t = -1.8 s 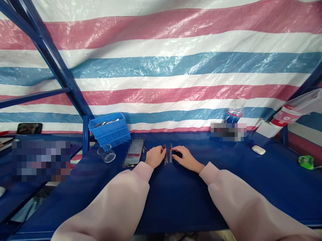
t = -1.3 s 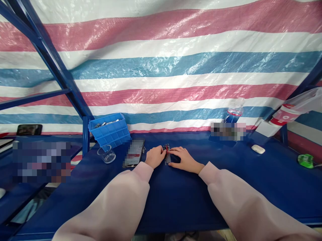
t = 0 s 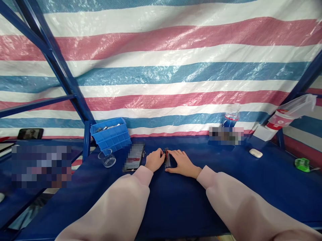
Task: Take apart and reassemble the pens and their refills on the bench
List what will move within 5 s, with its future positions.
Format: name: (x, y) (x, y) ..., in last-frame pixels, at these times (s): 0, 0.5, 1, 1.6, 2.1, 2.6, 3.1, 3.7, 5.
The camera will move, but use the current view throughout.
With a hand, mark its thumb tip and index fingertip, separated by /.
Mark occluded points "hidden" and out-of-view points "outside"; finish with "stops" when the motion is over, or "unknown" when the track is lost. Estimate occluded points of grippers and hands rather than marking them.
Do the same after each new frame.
blue pen refill: (169, 159) (168, 158) (168, 158) (169, 158) (170, 157) (173, 157) (173, 157) (177, 150) (181, 147)
left hand: (164, 154)/(162, 156) (164, 154)/(162, 156) (164, 154)/(162, 156) (164, 154)/(162, 156) (164, 154)/(162, 156) (165, 154)/(162, 156) (165, 154)/(162, 156) (154, 144)/(153, 147) (145, 155)/(151, 153)
right hand: (166, 171)/(167, 151) (165, 168)/(165, 150) (165, 168)/(165, 151) (165, 169)/(166, 147) (166, 163)/(167, 147) (172, 156)/(170, 147) (174, 156)/(172, 148) (182, 154)/(179, 149) (184, 153)/(180, 149)

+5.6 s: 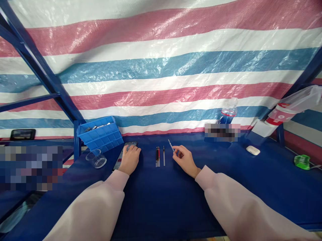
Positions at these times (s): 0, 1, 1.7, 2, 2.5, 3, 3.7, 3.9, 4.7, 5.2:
blue pen refill: (172, 147) (172, 146) (172, 147) (172, 147) (173, 147) (172, 147) (170, 153) (168, 154) (162, 156) (162, 157)
left hand: (137, 153)/(142, 152) (137, 151)/(141, 151) (138, 152)/(141, 152) (136, 153)/(141, 151) (137, 154)/(140, 151) (139, 152)/(144, 148) (145, 152)/(149, 149) (147, 153)/(151, 150) (152, 158)/(155, 153) (153, 159)/(156, 154)
right hand: (175, 153)/(171, 148) (175, 154)/(172, 149) (175, 154)/(172, 149) (175, 154)/(172, 149) (175, 154)/(172, 149) (175, 154)/(172, 150) (174, 155)/(172, 156) (173, 156)/(171, 156) (170, 158)/(168, 157) (170, 158)/(167, 157)

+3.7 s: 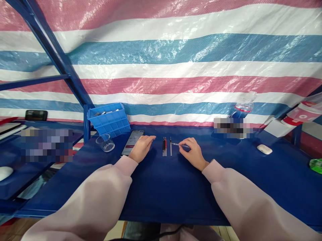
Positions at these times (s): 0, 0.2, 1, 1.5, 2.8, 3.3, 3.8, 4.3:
blue pen refill: (177, 144) (176, 145) (169, 146) (169, 147) (169, 147) (168, 148) (168, 144) (170, 141)
left hand: (152, 140)/(156, 138) (155, 141)/(158, 139) (160, 146)/(163, 142) (161, 148)/(164, 144) (162, 149)/(165, 145) (163, 150)/(165, 147) (162, 147)/(163, 138) (174, 145)/(175, 147)
right hand: (182, 146)/(179, 147) (181, 146)/(178, 147) (178, 148)/(175, 147) (177, 149)/(174, 148) (177, 149)/(173, 148) (176, 151)/(171, 149) (178, 148)/(174, 147) (177, 149)/(177, 152)

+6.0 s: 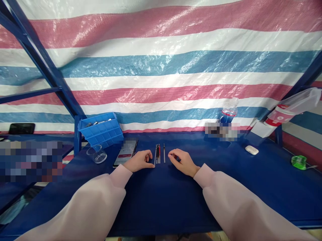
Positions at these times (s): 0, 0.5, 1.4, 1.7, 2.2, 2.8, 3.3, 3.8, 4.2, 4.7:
black pen refill: (165, 153) (165, 153) (163, 153) (163, 153) (168, 150) (173, 149) stops
left hand: (157, 167)/(152, 160) (157, 164)/(152, 160) (157, 164)/(152, 160) (158, 164)/(152, 160) (143, 153)/(144, 154) (135, 154)/(135, 155) (135, 154)/(136, 153) (136, 154)/(134, 153) (137, 154)/(135, 153) (140, 151)/(139, 153)
right hand: (170, 156)/(168, 157) (170, 157)/(169, 158) (166, 162)/(163, 154) (166, 164)/(162, 154) (167, 161)/(164, 156) (173, 155)/(168, 155) (177, 155)/(171, 152) stops

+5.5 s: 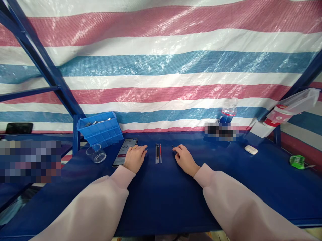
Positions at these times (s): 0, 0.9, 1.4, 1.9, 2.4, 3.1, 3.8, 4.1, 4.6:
black pen refill: (174, 148) (169, 150) (160, 155) (160, 155) (161, 155) (161, 155) (163, 151) (162, 153) (152, 150)
left hand: (145, 150)/(147, 147) (149, 150)/(150, 152) (155, 156)/(156, 156) (156, 156)/(157, 156) (156, 156)/(157, 156) (157, 157)/(158, 156) (161, 154)/(160, 148) (166, 155)/(169, 157) (155, 145)/(150, 152)
right hand: (179, 154)/(172, 151) (173, 152)/(169, 152) (169, 157)/(165, 155) (169, 158)/(165, 155) (169, 158)/(165, 155) (169, 158)/(164, 155) (170, 155)/(167, 155) (168, 158)/(167, 159) (168, 159)/(166, 156)

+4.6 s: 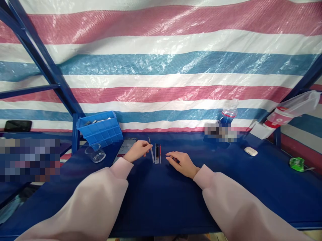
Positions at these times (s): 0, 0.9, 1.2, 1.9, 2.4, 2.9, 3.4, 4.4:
red pen refill: (160, 153) (160, 153) (160, 153) (160, 153) (160, 153) (160, 153) (164, 154) (172, 149)
left hand: (155, 145)/(150, 152) (158, 167)/(154, 152) (158, 166)/(154, 152) (159, 164)/(155, 152) (159, 164)/(156, 152) (159, 164)/(156, 152) (158, 163)/(155, 152) (132, 163)/(132, 158)
right hand: (168, 159)/(165, 156) (170, 157)/(166, 157) (170, 157)/(166, 157) (170, 158)/(167, 157) (170, 158)/(166, 158) (168, 160)/(164, 155) (167, 161)/(163, 157) (177, 155)/(173, 152)

